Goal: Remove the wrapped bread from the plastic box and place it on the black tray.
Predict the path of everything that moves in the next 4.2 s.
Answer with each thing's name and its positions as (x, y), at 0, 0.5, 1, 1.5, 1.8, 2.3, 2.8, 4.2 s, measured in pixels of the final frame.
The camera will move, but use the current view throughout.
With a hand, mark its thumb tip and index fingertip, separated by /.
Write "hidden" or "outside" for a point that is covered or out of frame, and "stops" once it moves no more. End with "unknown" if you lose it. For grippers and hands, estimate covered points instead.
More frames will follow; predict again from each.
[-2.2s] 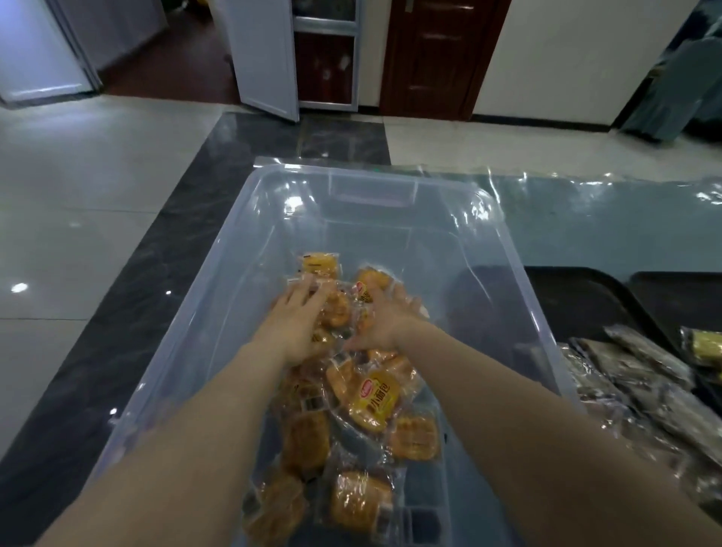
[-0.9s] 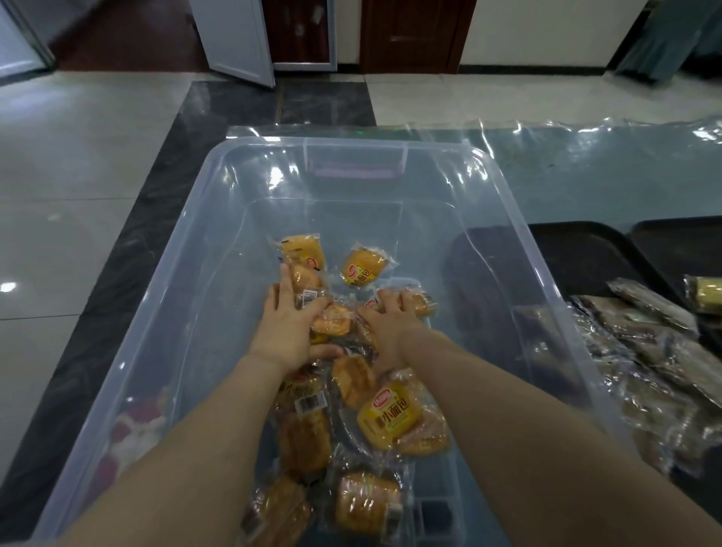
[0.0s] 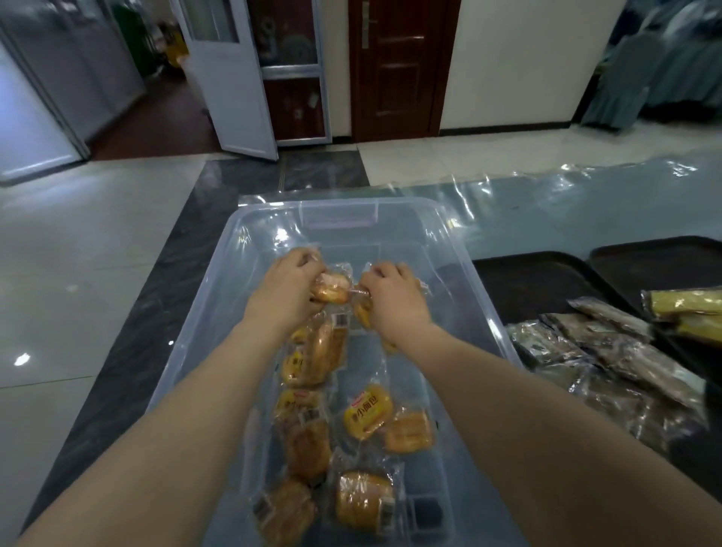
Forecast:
bunch of wrapped golden buns: (338, 310) (413, 244) outside outside outside outside outside outside
left hand: (322, 303)/(322, 270) (364, 236)/(365, 167) outside outside outside outside outside outside
right hand: (367, 298)/(362, 284) (434, 240)/(430, 217) outside outside outside outside outside outside

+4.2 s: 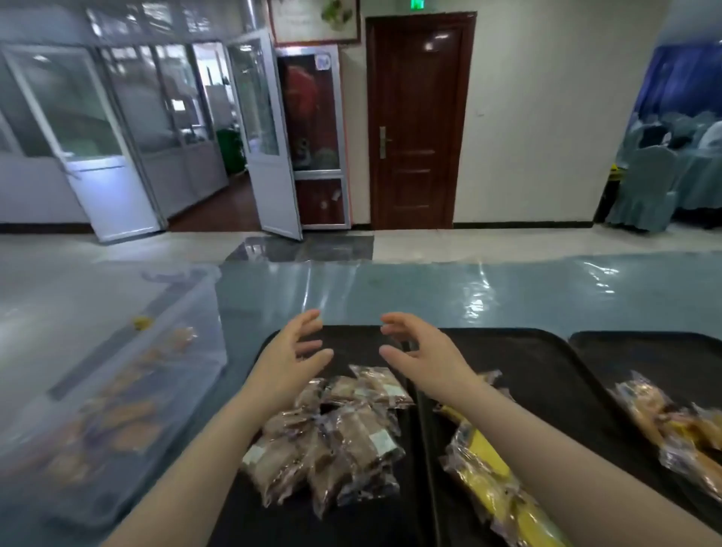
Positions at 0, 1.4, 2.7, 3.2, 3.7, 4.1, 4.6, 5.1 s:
handful of wrapped golden buns: (79, 434) (79, 434) (76, 447) (97, 460) (132, 440) (137, 444) (140, 436) (143, 403)
handful of wrapped golden buns: (130, 426) (130, 426) (150, 380) (150, 374) (158, 374) (160, 382) (158, 384) (155, 374)
left hand: (330, 349)/(320, 307) outside/(7, 321) (12, 425)/(66, 364) (21, 457)/(101, 407) (62, 445)/(128, 382) (67, 441)/(132, 390) (94, 406)/(127, 389) (90, 386)/(122, 368)
right hand: (378, 346)/(378, 315) (34, 367)/(56, 332) (148, 382)/(144, 356) (132, 387)/(143, 367) (148, 404)/(159, 347) (145, 415)/(160, 358) (145, 417)/(160, 357) (142, 393)/(160, 362)

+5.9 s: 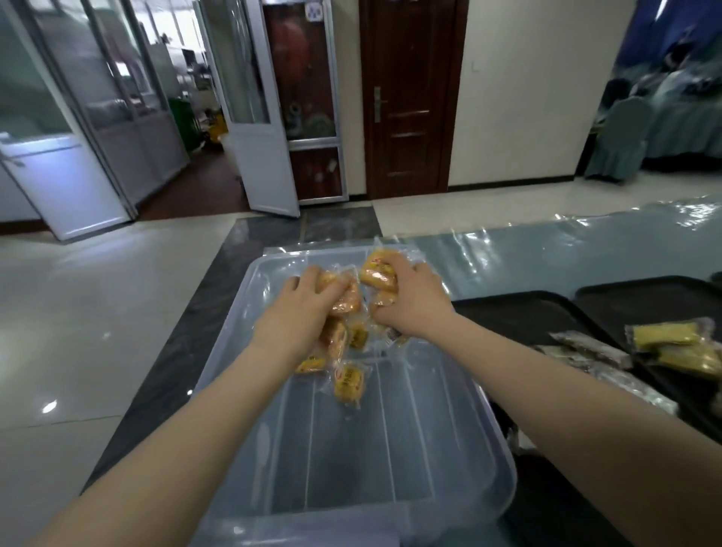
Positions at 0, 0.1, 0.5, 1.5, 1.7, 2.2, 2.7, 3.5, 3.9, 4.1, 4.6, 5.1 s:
handful of wrapped golden buns: (336, 310) (352, 300) (470, 300) outside outside outside outside outside stops
handful of wrapped golden buns: (381, 288) (396, 274) (529, 266) outside outside outside outside outside stops
left hand: (319, 323)/(346, 272) (336, 313)/(361, 259) (453, 318)/(493, 246) outside outside outside outside outside outside outside (477, 345)/(457, 294) (344, 305)/(327, 265)
right hand: (375, 310)/(379, 255) (387, 301)/(394, 240) (521, 297)/(537, 224) outside outside outside outside outside outside outside (523, 354)/(503, 310) (376, 321)/(363, 281)

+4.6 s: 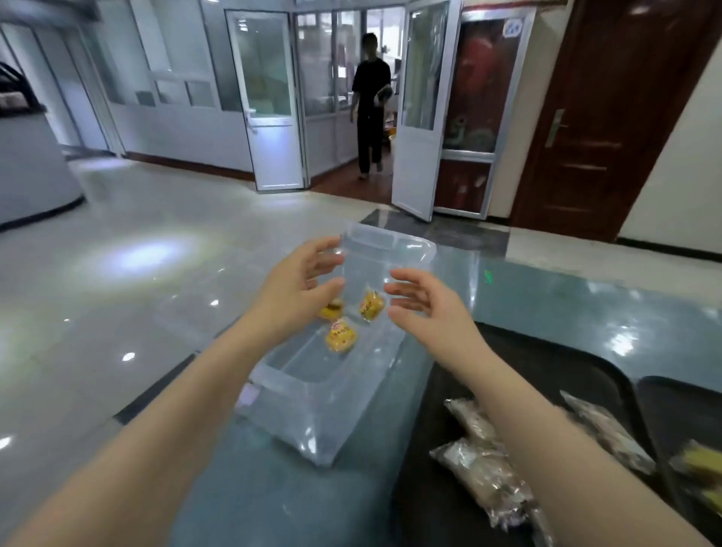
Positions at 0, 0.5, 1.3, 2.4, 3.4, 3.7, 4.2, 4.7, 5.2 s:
wrapped golden bun: (331, 309) (331, 309) hidden (350, 302) (716, 384) outside outside outside outside
pair of wrapped golden buns: (355, 321) (355, 321) (347, 332) (378, 292) outside outside outside outside outside
left hand: (342, 281)/(344, 241) (313, 245)/(317, 216) (322, 305)/(337, 282) (333, 295)/(346, 286) (697, 419)/outside outside outside outside outside
right hand: (386, 311)/(388, 274) (328, 264)/(338, 237) (326, 316)/(352, 296) (363, 306)/(363, 298) outside outside outside outside outside

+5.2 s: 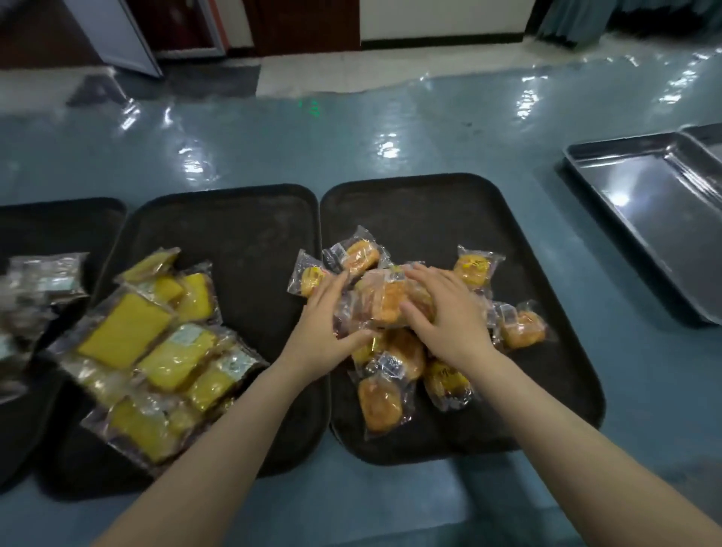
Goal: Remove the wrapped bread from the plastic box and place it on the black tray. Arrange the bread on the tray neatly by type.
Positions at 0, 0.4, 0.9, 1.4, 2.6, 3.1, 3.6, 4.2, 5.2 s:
wrapped golden bun: (378, 299) (402, 291) (402, 291) hidden hidden hidden hidden hidden hidden
pair of wrapped golden buns: (415, 300) (438, 300) (438, 300) hidden hidden hidden hidden hidden hidden
wrapped brown bread slice: (47, 276) (47, 276) (47, 276) (47, 276) outside outside outside stops
wrapped brown bread slice: outside outside outside outside outside outside outside outside (29, 223)
left hand: (374, 327)/(344, 266) (178, 337)/(158, 296) outside outside outside outside outside outside outside
right hand: (402, 301)/(404, 266) (278, 314)/(274, 286) (55, 375)/(56, 345) outside outside/(6, 213) outside outside outside (19, 261)/(24, 236)

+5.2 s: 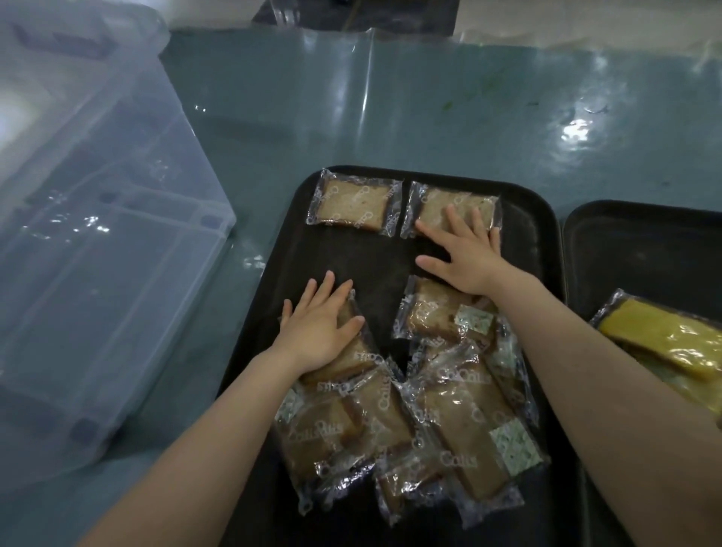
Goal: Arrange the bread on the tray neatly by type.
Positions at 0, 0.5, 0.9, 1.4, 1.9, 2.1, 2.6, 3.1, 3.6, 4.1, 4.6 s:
wrapped brown bread slice: (342, 347) (310, 366) (325, 309) (338, 267) (337, 263) stops
wrapped brown bread slice: (447, 312) (447, 312) (447, 312) (447, 312) (432, 313) (439, 315) (450, 299) (452, 283) (451, 282) (441, 294) (441, 294)
wrapped brown bread slice: (474, 429) (474, 429) (474, 429) (474, 429) (474, 429) (474, 429) (474, 429) (474, 429) (474, 429) (476, 418) (485, 395)
wrapped brown bread slice: (318, 438) (318, 438) (318, 438) (318, 438) (318, 438) (318, 438) (318, 438) (318, 438) (318, 438) (318, 438) (331, 415)
left hand: (361, 314)/(351, 276) (318, 306)/(317, 301) (284, 260)/(271, 252) (345, 301)/(337, 256) (358, 299)/(355, 247) (386, 321)/(402, 280) (407, 283)/(415, 264) (415, 295)/(423, 240) (422, 314)/(435, 264) (348, 384)/(353, 332) (311, 412)/(321, 361)
right hand: (418, 260)/(417, 222) (372, 303)/(367, 287) (352, 290)/(364, 263) (367, 250)/(382, 230) (443, 310)/(433, 302) (455, 333)/(451, 303) (506, 319)/(481, 284) (482, 275)/(515, 247) (480, 298)/(491, 274) (507, 430)/(525, 408) (484, 432)/(501, 415)

